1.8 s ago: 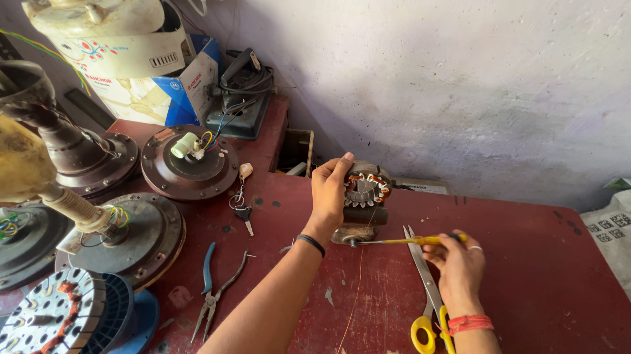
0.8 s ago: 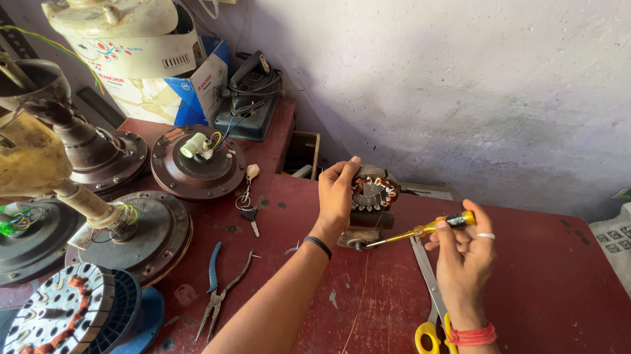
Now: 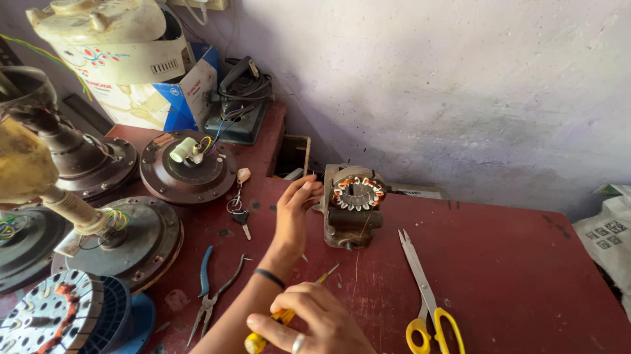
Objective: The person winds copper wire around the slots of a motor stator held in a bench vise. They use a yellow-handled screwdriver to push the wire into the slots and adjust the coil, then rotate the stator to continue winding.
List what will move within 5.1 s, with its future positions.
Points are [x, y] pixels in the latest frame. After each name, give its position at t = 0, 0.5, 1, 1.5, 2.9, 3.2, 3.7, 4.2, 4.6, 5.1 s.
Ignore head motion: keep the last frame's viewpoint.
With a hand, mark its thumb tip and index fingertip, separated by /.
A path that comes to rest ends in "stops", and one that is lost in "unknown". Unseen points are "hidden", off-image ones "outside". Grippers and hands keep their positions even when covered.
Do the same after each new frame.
yellow-handled screwdriver: [287, 313] [295, 273] [300, 274] [294, 281] [306, 259] [305, 256] [300, 252] [301, 252] [296, 247] [298, 248]
left hand: [306, 184]/[315, 176] [301, 241]/[304, 231] [299, 240]/[302, 234] [291, 238]/[298, 229] [316, 260]/[314, 258] [314, 257]/[314, 255] [319, 250]/[317, 248] [304, 258]/[300, 244] stops
right hand: [267, 346]/[248, 323] [283, 300]/[256, 290] [290, 292]/[263, 286] [285, 300]/[254, 297] [321, 308]/[318, 300] [372, 294]/[370, 288] [368, 254]/[381, 233] [365, 248]/[383, 220] [380, 236]/[380, 202] [394, 190]/[380, 189]

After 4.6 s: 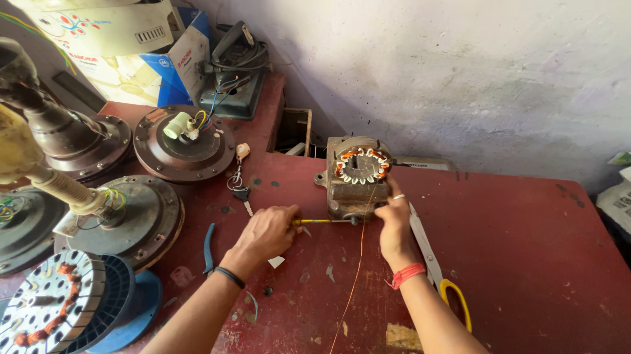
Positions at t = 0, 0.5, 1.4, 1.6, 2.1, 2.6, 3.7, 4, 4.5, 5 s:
yellow-handled screwdriver: [294, 222] [296, 223] [299, 221] [300, 221] [301, 217] [291, 216] [282, 206] stops
thin copper wire: [360, 262] [360, 262] [360, 262] [360, 262] [360, 262] [360, 262] [360, 262] [342, 224] [355, 206] [350, 223]
left hand: [300, 227]/[294, 221] [305, 229]/[295, 223] [313, 221]/[298, 227] [313, 221]/[297, 227] [311, 216]/[296, 224] [303, 215]/[284, 223] [360, 223]/[345, 217] [351, 229]/[341, 229] [349, 254]/[344, 252] [356, 243]/[350, 249]
right hand: [381, 208]/[381, 174] [396, 161]/[381, 161] [392, 165]/[377, 172] [392, 164]/[378, 175] [390, 164]/[378, 175] [390, 163]/[373, 168] [392, 161]/[377, 166] [395, 167]/[383, 168] [406, 168]/[411, 163] [367, 217]/[360, 203]

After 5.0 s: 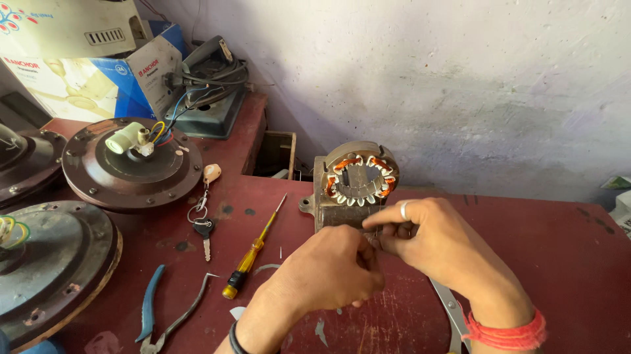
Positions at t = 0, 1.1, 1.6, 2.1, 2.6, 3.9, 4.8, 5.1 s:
thin copper wire: [374, 246] [385, 215] [384, 215] [381, 215] [380, 216] [378, 223] stops
left hand: [373, 280]/[363, 290] [349, 193]/[324, 152] [320, 183]/[351, 164] [325, 180]/[360, 164] [322, 180]/[356, 166] [365, 172]/[376, 156] [369, 168]/[385, 147] [369, 169]/[385, 143]
right hand: [382, 241]/[372, 223] [383, 190]/[390, 191] [387, 182]/[393, 181] [385, 184]/[395, 181] [386, 182]/[398, 172] [385, 183]/[392, 178] stops

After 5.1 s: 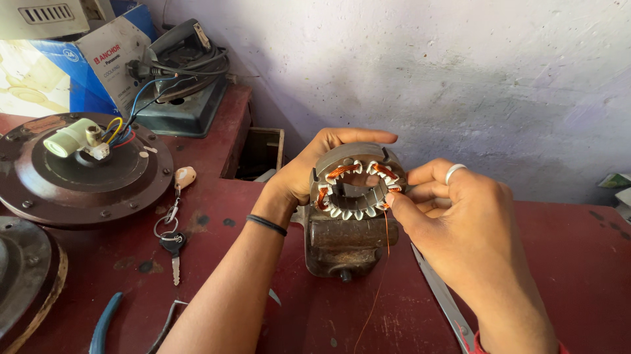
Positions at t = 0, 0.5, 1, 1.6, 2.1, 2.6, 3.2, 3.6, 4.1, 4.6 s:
left hand: [373, 175]/[393, 142] [372, 167]/[390, 147] [378, 178]/[382, 167] [373, 178]/[377, 169] [373, 184]/[385, 159] [371, 178]/[381, 161] [374, 186]/[383, 163] [371, 180]/[380, 162] stops

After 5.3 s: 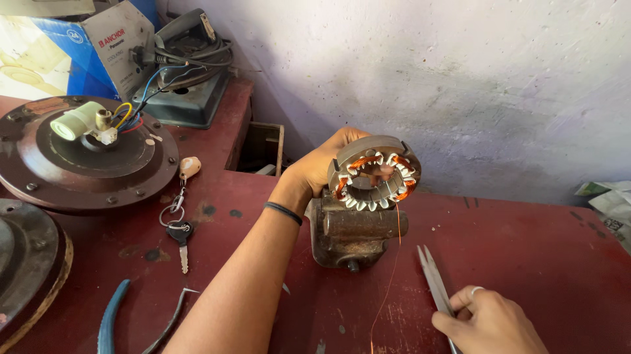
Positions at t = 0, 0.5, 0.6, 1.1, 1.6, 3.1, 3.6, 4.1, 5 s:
yellow-handled screwdriver: hidden hidden hidden [247, 240] [241, 256] [405, 285] [411, 273] [424, 272] [468, 241]
yellow-handled scissors: [449, 323] [486, 319] [467, 321] [423, 312] [417, 314] stops
thin copper wire: [399, 244] [399, 244] [399, 244] [399, 244] [399, 244] [372, 331] [376, 317] [380, 320] [391, 226]
left hand: [384, 167]/[392, 159] [385, 167]/[393, 160] [378, 153]/[390, 148] [225, 100]/[233, 97] [260, 246]/[229, 241] [359, 210]/[366, 136] [316, 106]/[385, 135] [325, 150]/[377, 141] [381, 180]/[396, 157]
right hand: [442, 320]/[455, 314] [471, 285]/[468, 279] [437, 267]/[441, 271] [422, 259]/[426, 260] [435, 257]/[438, 250] [385, 212]/[399, 223] [392, 211]/[404, 223] [401, 208]/[409, 219] [412, 195]/[417, 200]

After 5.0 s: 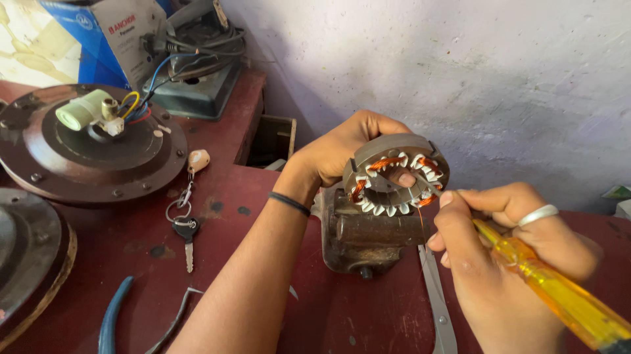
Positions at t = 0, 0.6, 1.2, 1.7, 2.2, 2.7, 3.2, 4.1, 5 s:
yellow-handled screwdriver: [518, 256] [503, 207] [485, 193] [453, 201] [453, 211] [464, 196] [453, 213] [434, 220] [458, 247]
thin copper wire: [422, 234] [424, 235] [424, 236] [421, 237] [419, 237] [421, 237] [423, 238] [412, 268] [422, 246]
left hand: [409, 182]/[426, 157] [414, 176]/[427, 149] [413, 174]/[431, 141] [414, 177]/[431, 143] [405, 166]/[421, 146] [407, 172]/[420, 150] [408, 169]/[420, 154] [407, 167]/[419, 155] [410, 172]/[422, 160]
right hand: [449, 200]/[455, 206] [458, 192]/[464, 194] [431, 192]/[440, 196] [431, 193]/[437, 191] [430, 190]/[439, 205] [435, 185]/[445, 197] [432, 194]/[457, 193] [430, 187]/[456, 196] [434, 201]/[464, 198]

